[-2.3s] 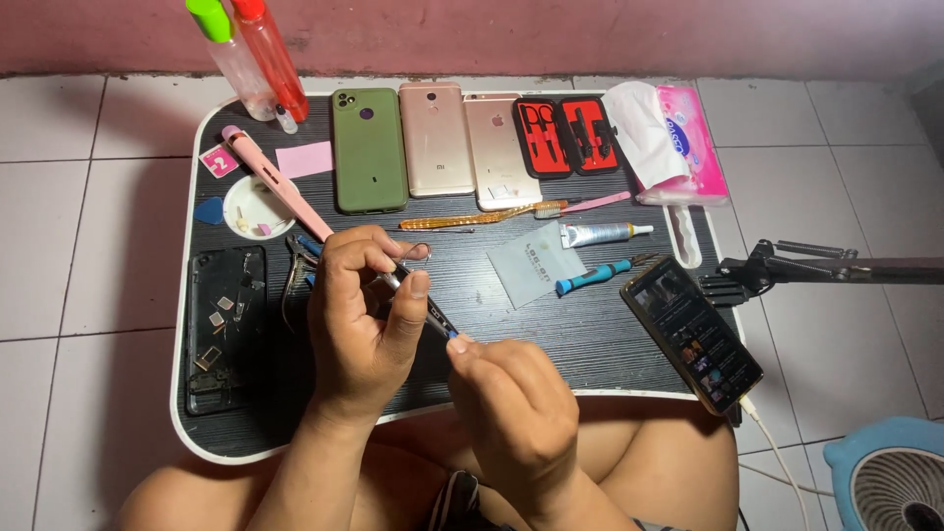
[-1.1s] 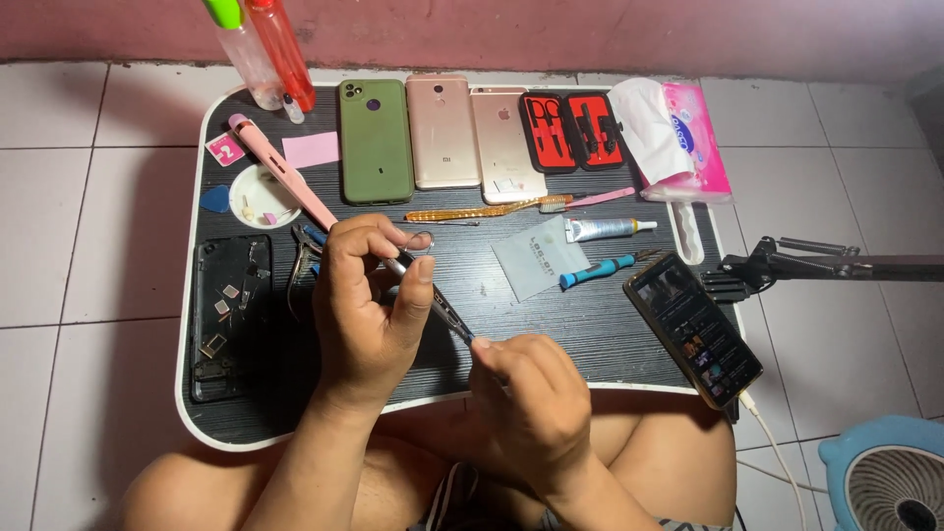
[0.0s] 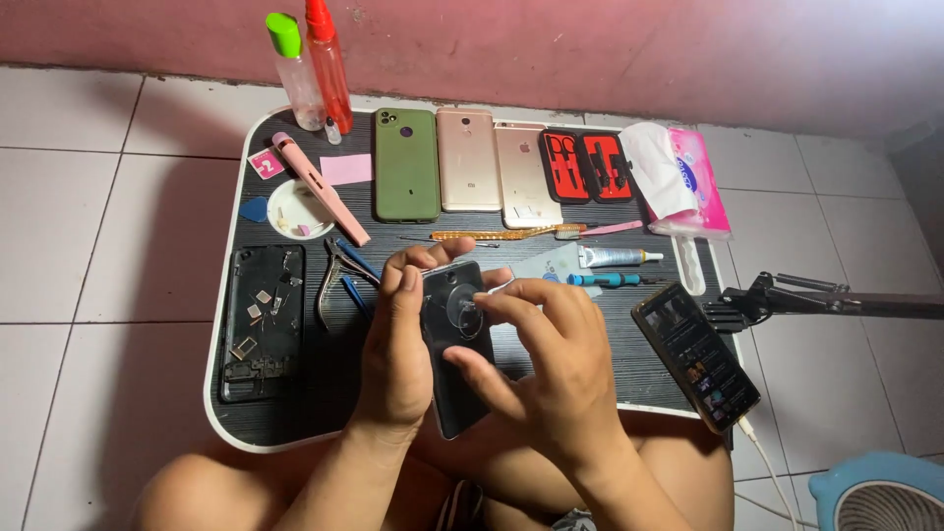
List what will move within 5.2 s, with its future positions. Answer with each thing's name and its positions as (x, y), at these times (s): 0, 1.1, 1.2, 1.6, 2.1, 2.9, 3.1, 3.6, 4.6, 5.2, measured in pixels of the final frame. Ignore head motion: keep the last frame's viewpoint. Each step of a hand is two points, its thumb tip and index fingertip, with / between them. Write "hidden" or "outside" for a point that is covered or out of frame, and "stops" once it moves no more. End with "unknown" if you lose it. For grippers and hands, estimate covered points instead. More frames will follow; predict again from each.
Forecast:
black smartphone: (459, 351) (484, 372) (485, 375) (477, 376) (484, 370) (499, 358) (497, 360) (462, 348) stops
clear suction cup with metal ring: (459, 308) (505, 338) (509, 339) (509, 334) (512, 325) (503, 319) (519, 308) (485, 233) hidden hidden
left hand: (411, 276)/(436, 277) (474, 281)/(493, 288) (481, 285)/(500, 293) (477, 283)/(493, 293) (475, 281)/(495, 292) (483, 293)/(495, 288) (476, 289)/(492, 285) (410, 275)/(434, 274) (408, 284)/(437, 279) (410, 287)/(438, 284)
right hand: (452, 350)/(486, 303) (516, 371)/(525, 354) (518, 363)/(535, 354) (531, 333)/(529, 316) (532, 330)/(538, 299) (515, 334)/(523, 341) (538, 329)/(540, 331) (510, 249)/(507, 252) (284, 218)/(288, 191) (291, 209)/(304, 213)

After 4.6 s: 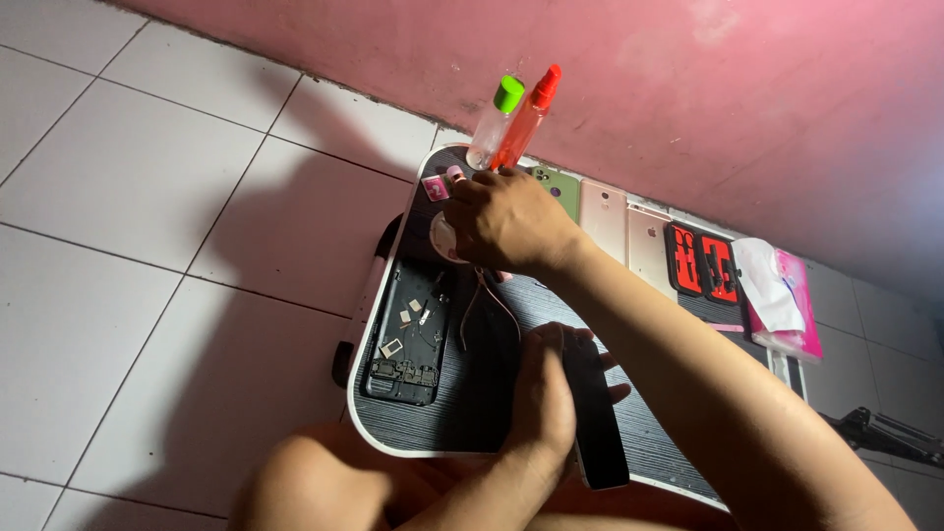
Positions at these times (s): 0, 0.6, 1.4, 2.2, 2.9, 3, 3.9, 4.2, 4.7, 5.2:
black smartphone: (594, 410) (596, 408) (601, 413) (602, 416) (604, 413) (604, 414) (600, 415) (607, 416) (644, 386) (652, 372)
left hand: (553, 328)/(575, 330) (559, 332)/(583, 336) (566, 332)/(582, 338) (571, 333)/(586, 336) (569, 332)/(588, 336) (570, 334)/(589, 337) (568, 332)/(584, 334) (572, 334)/(593, 339) (617, 319)/(621, 314) (627, 323)/(631, 328)
right hand: (452, 238)/(462, 216) (457, 232)/(463, 237) (467, 227)/(465, 229) (459, 209)/(464, 211) (461, 221)/(463, 213) (461, 210)/(458, 188) (479, 231)/(483, 237) (564, 221)/(559, 219) (658, 393)/(689, 334) (622, 429)/(674, 357)

